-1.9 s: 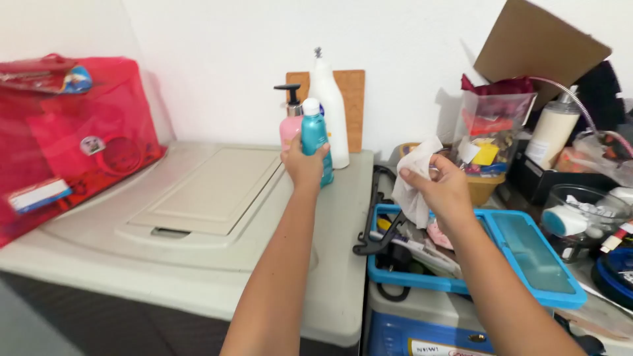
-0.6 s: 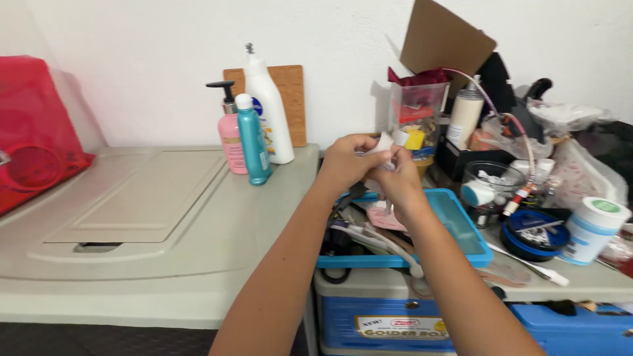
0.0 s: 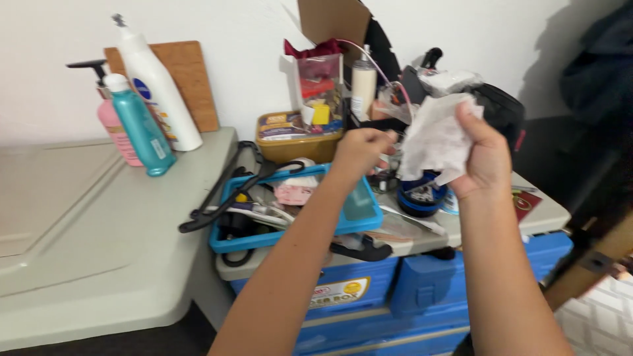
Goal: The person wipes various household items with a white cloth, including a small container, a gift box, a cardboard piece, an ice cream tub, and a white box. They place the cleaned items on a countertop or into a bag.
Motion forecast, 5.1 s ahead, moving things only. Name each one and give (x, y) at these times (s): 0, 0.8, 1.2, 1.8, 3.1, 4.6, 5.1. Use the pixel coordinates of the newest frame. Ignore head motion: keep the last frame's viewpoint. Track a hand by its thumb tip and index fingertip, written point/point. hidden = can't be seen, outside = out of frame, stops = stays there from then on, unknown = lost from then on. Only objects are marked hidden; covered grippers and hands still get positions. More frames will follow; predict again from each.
white cloth wipe: (435, 138) (474, 136) (407, 144) (289, 215) (139, 129) (216, 149) (240, 164)
small white and blue container: (450, 201) (481, 157) (388, 148) (266, 155) (135, 172) (156, 162) (216, 151)
left hand: (395, 133)/(393, 140) (488, 176)/(472, 135) (373, 122)/(384, 125) (259, 120)/(278, 118) (96, 150)/(167, 142) (139, 132)/(135, 118) (226, 143)/(197, 131)
right hand: (464, 107)/(449, 102) (473, 167)/(473, 136) (398, 171)/(402, 136) (285, 159)/(273, 155) (150, 195)/(122, 148) (191, 150)/(203, 132) (236, 173)/(234, 150)

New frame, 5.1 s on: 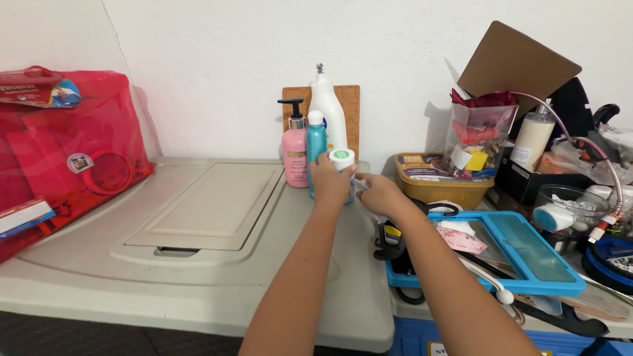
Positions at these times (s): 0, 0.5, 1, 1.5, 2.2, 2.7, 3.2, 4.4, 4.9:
white cloth wipe: (362, 188) (367, 177) (497, 158) (542, 88) (495, 123) (479, 154) (466, 141) (478, 164) (452, 173)
small white and blue container: (342, 173) (338, 153) (355, 175) stops
clear gift box with maroon fabric: (478, 136) (478, 136) (478, 136) (476, 142) (432, 133) (409, 166) (408, 192) (430, 212) (425, 255)
brown cardboard with black sheet: (517, 67) (517, 67) (517, 67) (519, 69) (478, 119) (517, 168) stops
left hand: (354, 167)/(327, 152) (356, 176)/(344, 143) (471, 160)/(457, 145) (468, 142)/(454, 118) (400, 124)/(385, 110) (365, 153)/(344, 137) (409, 165)/(347, 130) (389, 175)/(343, 142) (409, 243)/(355, 173)
right hand: (359, 196)/(356, 174) (366, 180)/(364, 171) (483, 154)/(480, 159) (528, 89)/(535, 75) (488, 113)/(491, 94) (495, 120)/(479, 113) (437, 177)/(448, 122) (430, 222)/(428, 148) (427, 220)/(396, 167)

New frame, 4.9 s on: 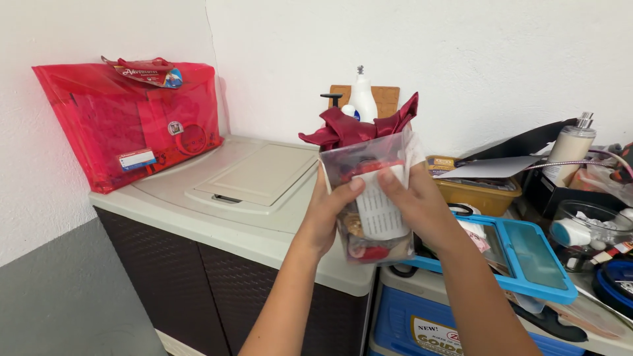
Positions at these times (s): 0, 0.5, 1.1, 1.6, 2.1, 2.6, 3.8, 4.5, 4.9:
white cloth wipe: (415, 150) (424, 156) (415, 160) (408, 163) (375, 126) (365, 205) (325, 161) (304, 157) (381, 142)
clear gift box with maroon fabric: (371, 193) (369, 186) (353, 145) (316, 170) (338, 203) (283, 158) (309, 171) (298, 168) (307, 154)
left hand: (360, 182)/(346, 143) (350, 158)/(353, 133) (348, 129)/(326, 95) (296, 149)/(302, 122) (320, 193)/(325, 163) (255, 144)/(275, 135) (330, 191)/(278, 145) (323, 172)/(261, 132) (332, 144)/(276, 139)
right hand: (382, 176)/(383, 147) (369, 194)/(375, 169) (398, 177)/(351, 167) (410, 168)/(397, 160) (395, 140)/(353, 138) (376, 187)/(371, 201) (343, 167)/(336, 151) (327, 163)/(313, 144) (390, 134)/(379, 130)

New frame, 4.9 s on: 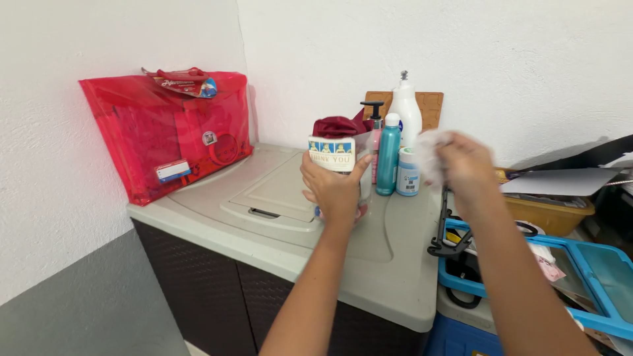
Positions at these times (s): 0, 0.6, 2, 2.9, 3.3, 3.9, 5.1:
white cloth wipe: (427, 156) (361, 194) (568, 193) (576, 171) (553, 162) (394, 207) outside
clear gift box with maroon fabric: (341, 168) (326, 156) (371, 123) stops
brown cardboard with black sheet: (559, 179) (559, 179) (520, 177) (525, 111) (515, 104) (319, 214) outside
left hand: (371, 158)/(307, 152) (356, 151)/(304, 143) (461, 177)/(478, 162) (488, 123)/(479, 117) (458, 107)/(444, 97) (275, 232)/(248, 203) outside
right hand: (439, 148)/(425, 142) (360, 191)/(358, 188) (544, 173)/(545, 161) (573, 146)/(593, 128) (541, 133)/(545, 122) (371, 189)/(364, 167) outside

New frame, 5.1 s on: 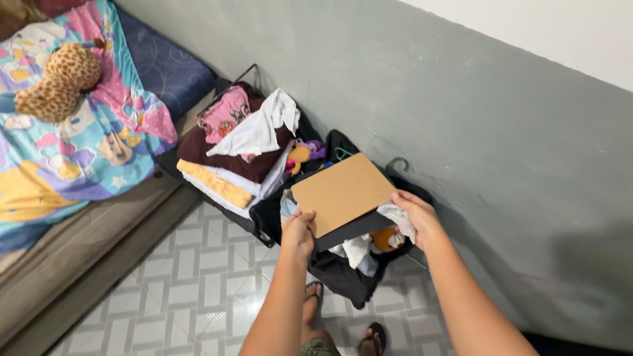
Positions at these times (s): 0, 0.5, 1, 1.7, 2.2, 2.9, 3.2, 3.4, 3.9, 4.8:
white cloth wipe: (400, 220) (384, 225) (442, 221) outside hidden hidden hidden hidden hidden hidden
brown cardboard with black sheet: (342, 196) (316, 195) (330, 186) stops
left hand: (312, 212)/(312, 202) (323, 211)/(323, 211) (434, 203)/(435, 207) outside unknown
right hand: (396, 195)/(394, 193) (381, 212)/(383, 210) (454, 217)/(458, 204) outside unknown

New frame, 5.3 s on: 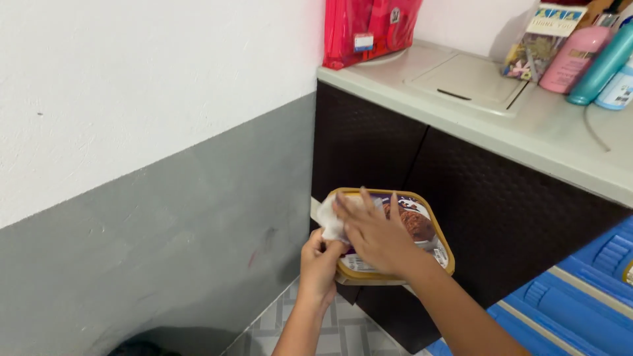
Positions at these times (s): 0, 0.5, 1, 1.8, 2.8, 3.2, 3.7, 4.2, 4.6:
white cloth wipe: (334, 217) (340, 234) (329, 275) (313, 278) (361, 281) (348, 282) (375, 253) (320, 281) (364, 274)
gold ice cream tub: (391, 235) (374, 279) (349, 261) (338, 270) (317, 275) (365, 314) (349, 318) (352, 327) (337, 321)
left hand: (342, 244)/(339, 239) (327, 284)/(331, 270) (311, 276)/(306, 256) (303, 290)/(298, 261) (280, 307)/(278, 277) (318, 329)/(317, 287) (306, 334)/(309, 286) (320, 343)/(315, 289) (299, 337)/(293, 288)
right hand: (348, 228)/(335, 201) (343, 233)/(360, 233) (359, 284)/(328, 269) (325, 311)/(309, 279) (358, 289)/(349, 268) (320, 277)/(326, 227) (374, 229)/(370, 245) (346, 291)/(330, 281) (376, 281)/(369, 270)

